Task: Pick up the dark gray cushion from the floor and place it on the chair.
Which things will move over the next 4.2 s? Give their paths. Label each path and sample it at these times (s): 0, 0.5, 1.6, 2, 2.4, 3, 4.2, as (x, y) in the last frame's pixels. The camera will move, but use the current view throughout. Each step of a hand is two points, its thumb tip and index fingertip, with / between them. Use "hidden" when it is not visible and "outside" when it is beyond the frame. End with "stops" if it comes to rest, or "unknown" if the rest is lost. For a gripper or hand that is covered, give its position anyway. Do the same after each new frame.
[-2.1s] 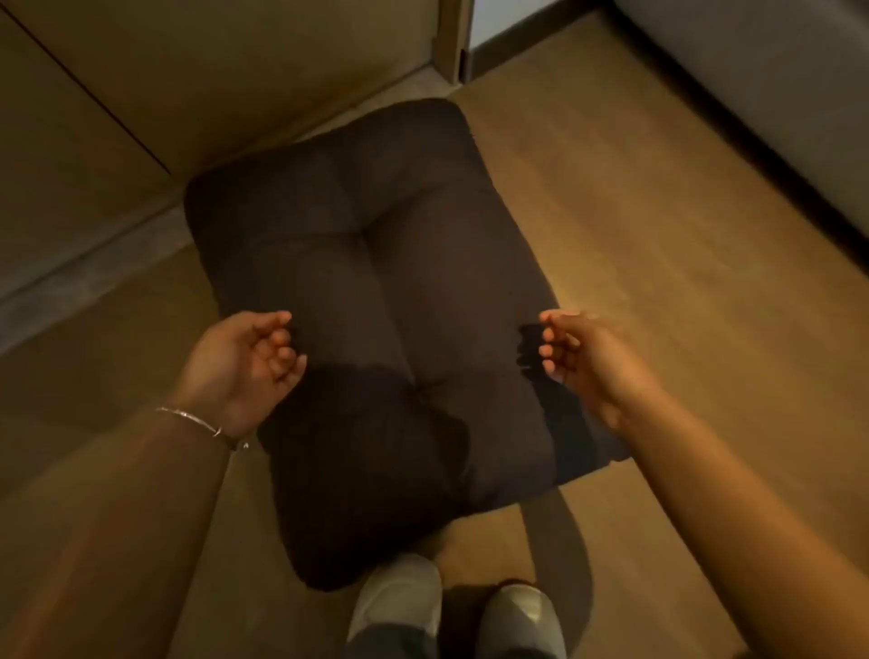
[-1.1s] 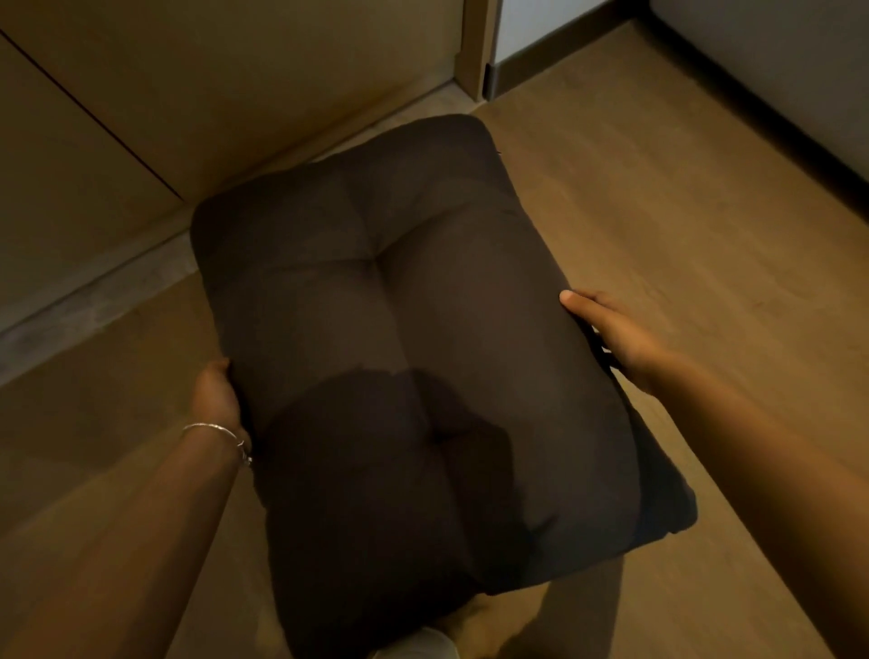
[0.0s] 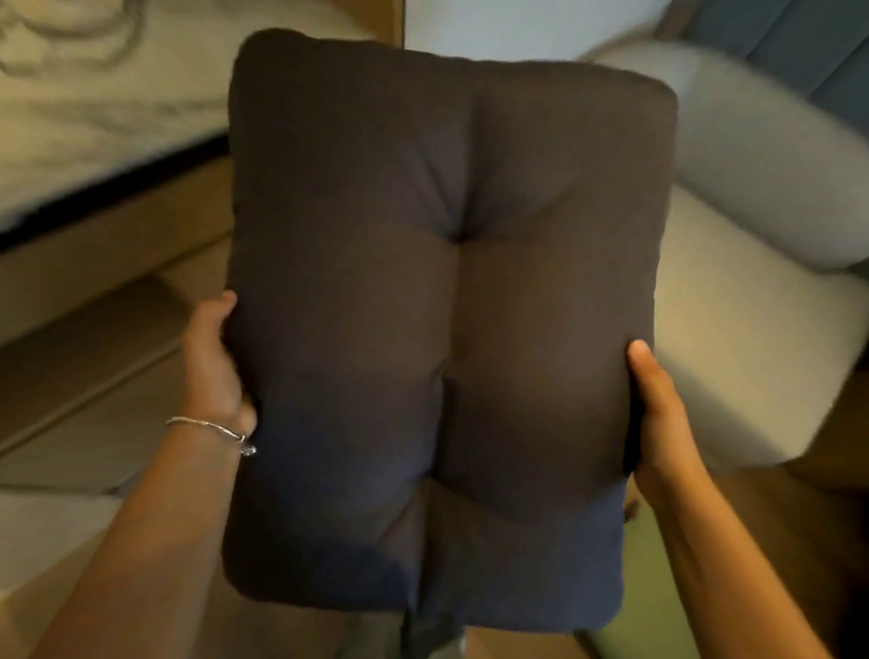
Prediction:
dark gray tufted cushion: (445, 347) outside (812, 143) (822, 100) outside (858, 43) (815, 33)
left hand: (244, 295)/(282, 296) outside outside/(623, 10) outside outside outside outside

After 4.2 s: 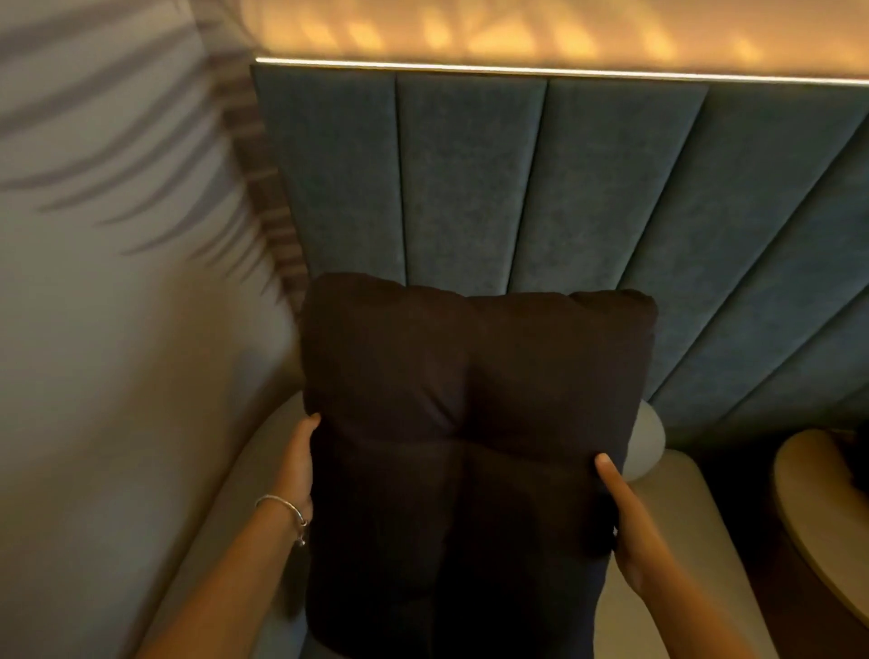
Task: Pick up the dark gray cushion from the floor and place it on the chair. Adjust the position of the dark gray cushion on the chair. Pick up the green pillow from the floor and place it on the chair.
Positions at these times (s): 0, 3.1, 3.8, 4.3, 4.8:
dark gray tufted cushion: (459, 489) (451, 442) (445, 435) (458, 450) (458, 450)
left hand: (324, 413)/(345, 412) (342, 344)/(357, 353) (349, 376)/(349, 364) (439, 455)/(456, 462) outside
right hand: (596, 461)/(585, 459) (564, 380)/(544, 387) (577, 399)/(566, 398) (656, 533)/(636, 530) outside

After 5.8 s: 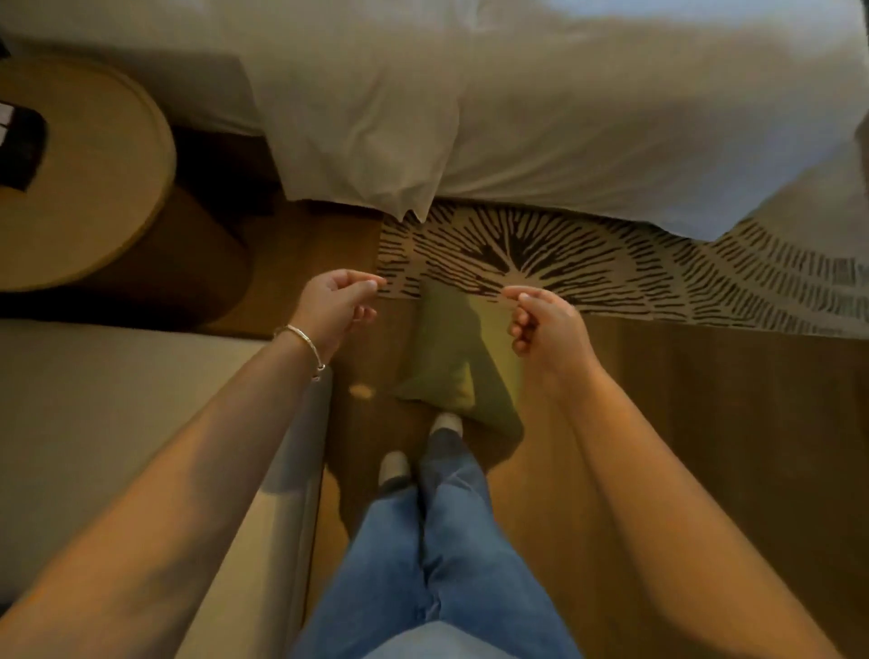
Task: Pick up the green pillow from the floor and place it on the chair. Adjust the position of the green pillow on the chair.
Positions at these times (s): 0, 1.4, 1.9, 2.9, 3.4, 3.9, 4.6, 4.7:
green square pillow: (464, 360) (470, 361) (412, 304) outside outside outside outside outside
left hand: (373, 284)/(385, 282) (432, 322)/(423, 326) (337, 230)/(331, 242) unknown
right hand: (520, 298)/(502, 292) (503, 334)/(492, 342) (500, 249)/(480, 260) outside outside outside outside outside

